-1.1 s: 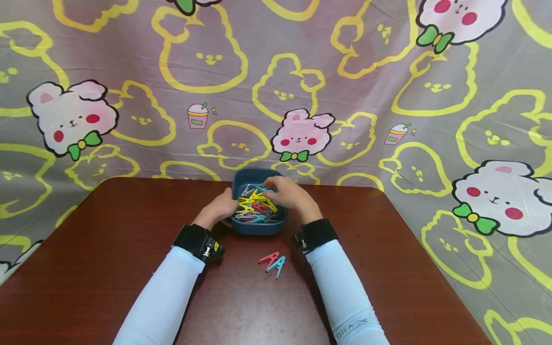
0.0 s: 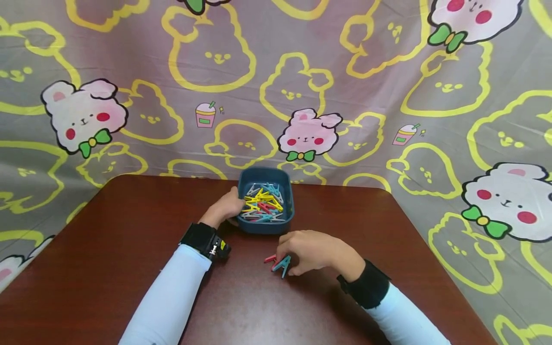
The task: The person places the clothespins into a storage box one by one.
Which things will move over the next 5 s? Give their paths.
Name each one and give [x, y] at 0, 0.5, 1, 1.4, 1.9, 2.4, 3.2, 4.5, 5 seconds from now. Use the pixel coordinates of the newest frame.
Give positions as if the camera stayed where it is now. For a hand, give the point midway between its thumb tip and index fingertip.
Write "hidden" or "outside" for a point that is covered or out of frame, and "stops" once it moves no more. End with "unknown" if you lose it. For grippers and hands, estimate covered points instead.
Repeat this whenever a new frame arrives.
blue clothespin: [283, 265] [283, 268] [284, 270] [283, 272] [283, 274] [284, 272] [274, 252] [271, 190] [271, 190]
right hand: [283, 272] [282, 276] [282, 279] [278, 281] [279, 280] [278, 277] [269, 257] [274, 193] [273, 193]

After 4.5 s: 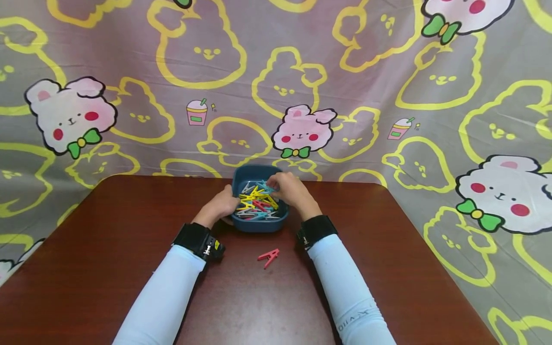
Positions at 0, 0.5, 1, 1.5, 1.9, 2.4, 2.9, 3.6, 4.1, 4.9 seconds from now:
red clothespin: [270, 256] [270, 256] [270, 256] [270, 256] [270, 256] [270, 256] [270, 256] [265, 261] [267, 263] [270, 268]
right hand: [268, 191] [268, 191] [267, 193] [267, 188] [271, 179] [267, 186] [261, 262] [266, 271] [266, 270] [267, 275]

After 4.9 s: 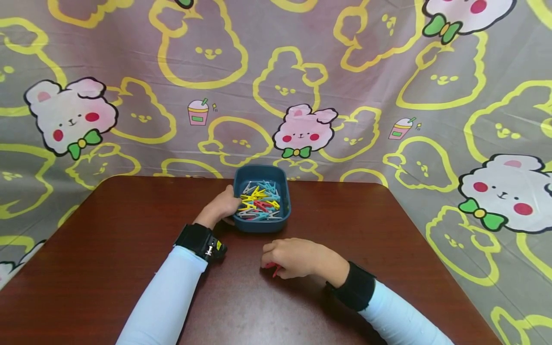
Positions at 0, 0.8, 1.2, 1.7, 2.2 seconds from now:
red clothespin: [274, 268] [275, 227] [280, 177] [272, 196] [271, 200]
right hand: [270, 275] [269, 236] [277, 178] [271, 194] [270, 199]

